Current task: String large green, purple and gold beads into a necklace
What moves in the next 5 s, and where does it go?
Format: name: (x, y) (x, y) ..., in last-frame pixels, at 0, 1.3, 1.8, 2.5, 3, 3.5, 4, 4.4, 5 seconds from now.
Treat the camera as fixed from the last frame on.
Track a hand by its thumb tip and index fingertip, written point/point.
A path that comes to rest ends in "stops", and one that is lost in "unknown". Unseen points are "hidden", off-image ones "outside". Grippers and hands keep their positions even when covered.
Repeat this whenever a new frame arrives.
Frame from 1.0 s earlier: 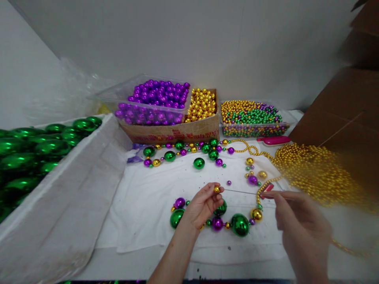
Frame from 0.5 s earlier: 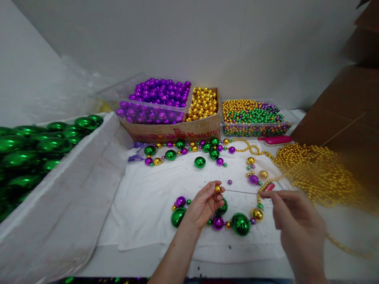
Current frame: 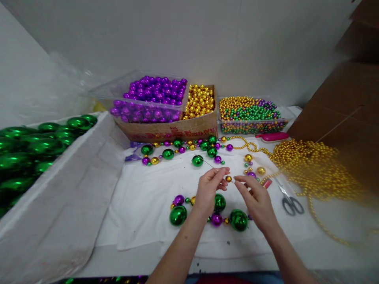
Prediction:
long thin beading needle: (224, 177) (251, 163) (257, 172) (263, 171) (241, 184) (236, 193) (238, 194) (231, 190) (223, 195)
small gold bead: (229, 179) (229, 204) stops
large purple bead: (251, 175) (251, 175) (251, 175) (237, 172) (213, 180) (211, 183) (214, 183) (212, 176) (211, 180)
left hand: (226, 170)/(229, 173) (219, 180)/(220, 179) (232, 174)/(233, 172) (239, 171)/(240, 167) (212, 180)/(216, 174) (206, 180)/(216, 180) (209, 179)/(219, 181) (207, 173)/(218, 174) (206, 177)/(216, 179)
right hand: (237, 183)/(234, 180) (281, 169)/(284, 176) (293, 178)/(294, 183) (297, 181)/(296, 185) (274, 191)/(274, 190) (270, 206)/(268, 202) (269, 207)/(267, 203) (252, 209)/(249, 205) (241, 216)/(235, 213)

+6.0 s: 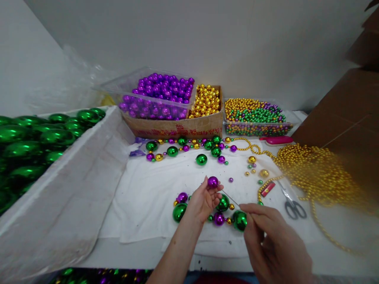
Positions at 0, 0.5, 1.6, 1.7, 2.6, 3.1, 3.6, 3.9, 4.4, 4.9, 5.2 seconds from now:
long thin beading needle: (231, 199) (230, 197) (223, 158) (233, 165) (226, 162) (232, 163) (250, 156) (286, 155) (296, 144) (289, 149) (253, 149)
small gold bead: (232, 207) (232, 207) (232, 207) (232, 207) (232, 207) (232, 207) hidden hidden hidden (220, 191) hidden
large purple bead: (213, 182) (213, 183) (237, 177) (243, 184) (246, 194) (251, 191) (256, 188) (279, 187) (283, 189) (279, 187) (264, 191)
left hand: (208, 178)/(218, 183) (208, 178)/(218, 183) (235, 164)/(240, 165) (239, 165)/(243, 166) (236, 163)/(242, 164) (235, 164)/(243, 166) (254, 202)/(253, 184) (243, 204)/(248, 190) (231, 200)/(235, 190) (223, 195)/(225, 185) (233, 198)/(234, 185)
right hand: (247, 221)/(239, 218) (245, 214)/(237, 214) (246, 180)/(243, 167) (247, 181)/(244, 168) (257, 169)/(255, 175) (253, 175)/(254, 179) (280, 166)/(279, 172) (314, 168)/(315, 176) (319, 169)/(318, 175) (318, 170)/(317, 175) (284, 171)/(281, 175)

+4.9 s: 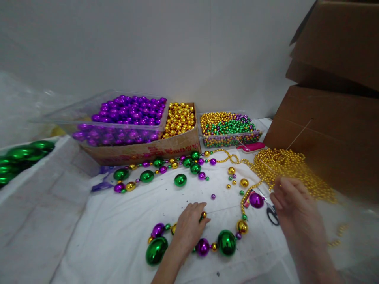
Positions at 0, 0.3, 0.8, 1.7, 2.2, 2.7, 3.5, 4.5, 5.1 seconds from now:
long thin beading needle: (256, 162) (225, 167) (221, 169) (230, 193) (230, 193) (228, 192) (234, 186) (234, 192) (239, 194)
small gold bead: (204, 215) hidden hidden (213, 224) stops
large purple bead: (256, 200) (244, 206) (235, 211) (220, 220) stops
left hand: (207, 219)/(208, 206) (217, 220)/(216, 204) (228, 217)/(231, 212) (205, 208)/(208, 204) (191, 203)/(193, 200) (182, 208)/(183, 205) (183, 199)/(186, 196) (229, 187)/(231, 183) (209, 191)/(212, 188)
right hand: (281, 180)/(282, 184) (254, 185)/(254, 189) (255, 184)/(256, 191) (258, 189)/(259, 196) (258, 200)/(260, 204) (256, 195)/(256, 201) (262, 192)/(264, 197) (264, 194)/(264, 199) (267, 198)/(267, 202)

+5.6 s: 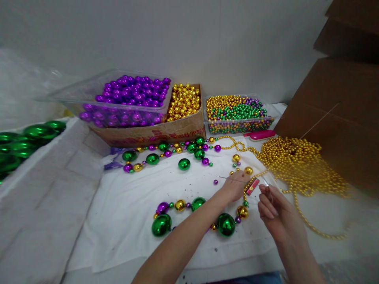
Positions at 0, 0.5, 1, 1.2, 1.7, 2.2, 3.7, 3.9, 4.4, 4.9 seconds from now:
long thin beading needle: (240, 181) (239, 184) (223, 193) (222, 195) (223, 196) (222, 197) (213, 174) (207, 173) (225, 159) (246, 164)
small green bead: (229, 182) (212, 185) (199, 189) (197, 192) (198, 194) (199, 193) hidden (232, 195) (228, 192) (234, 202)
left hand: (247, 184)/(251, 185) (212, 185)/(213, 180) (196, 191)/(197, 186) (195, 193)/(197, 186) (195, 196)/(197, 189) (195, 195)/(197, 189) (225, 178)/(228, 183) (223, 177)/(226, 178) (205, 177)/(208, 173) (200, 173)/(201, 171)
right hand: (269, 187)/(270, 193) (265, 184)/(264, 188) (258, 200)/(258, 198) (256, 200)/(256, 199) (260, 201)/(259, 199) (255, 202)/(256, 200) (226, 187)/(224, 190) (229, 185)/(228, 189) (253, 168)/(252, 172) (274, 175)/(275, 177)

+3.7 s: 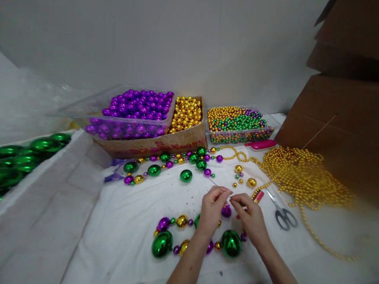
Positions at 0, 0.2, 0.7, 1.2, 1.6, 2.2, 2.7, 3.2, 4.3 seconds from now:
long thin beading needle: (218, 186) (212, 185) (229, 172) (252, 176) (249, 182) (250, 183) (246, 184) (231, 206) (218, 222)
small green bead: hidden (237, 208) (233, 205) (239, 217) stops
large gold bead: hidden hidden hidden hidden (254, 181) (210, 183) (198, 199) (197, 203) (200, 203)
left hand: (230, 192)/(233, 197) (228, 190)/(231, 191) (210, 191)/(212, 186) (205, 185)/(205, 183) (254, 185)/(259, 179) (212, 180)/(214, 174) (195, 201)/(200, 191) (193, 202)/(198, 199) (196, 204)/(199, 202)
right hand: (231, 201)/(229, 204) (234, 199)/(233, 203) (259, 181)/(258, 185) (281, 188)/(281, 191) (287, 197)/(286, 204) (289, 194)/(290, 201) (284, 194)/(284, 200) (272, 214)/(272, 215) (246, 239)/(240, 237)

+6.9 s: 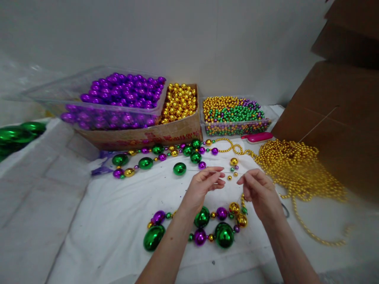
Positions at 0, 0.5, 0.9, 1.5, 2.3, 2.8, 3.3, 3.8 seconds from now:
long thin beading needle: (220, 172) (246, 163) (244, 169) (235, 179) (245, 176) (250, 177) (256, 179) (213, 206)
small purple bead: hidden (213, 185) (207, 192) (199, 193) (193, 193) (195, 191) (193, 192) (192, 196)
left hand: (219, 173)/(222, 170) (215, 189)/(219, 185) (209, 186)/(211, 190) (198, 196)/(198, 189) (190, 193)/(194, 193) (192, 197)/(192, 189) (190, 196)/(191, 188) (188, 198)/(189, 192)
right hand: (247, 175)/(245, 181) (275, 176)/(276, 179) (265, 182)/(265, 180) (266, 190)/(264, 187) (278, 183)/(280, 185) unknown

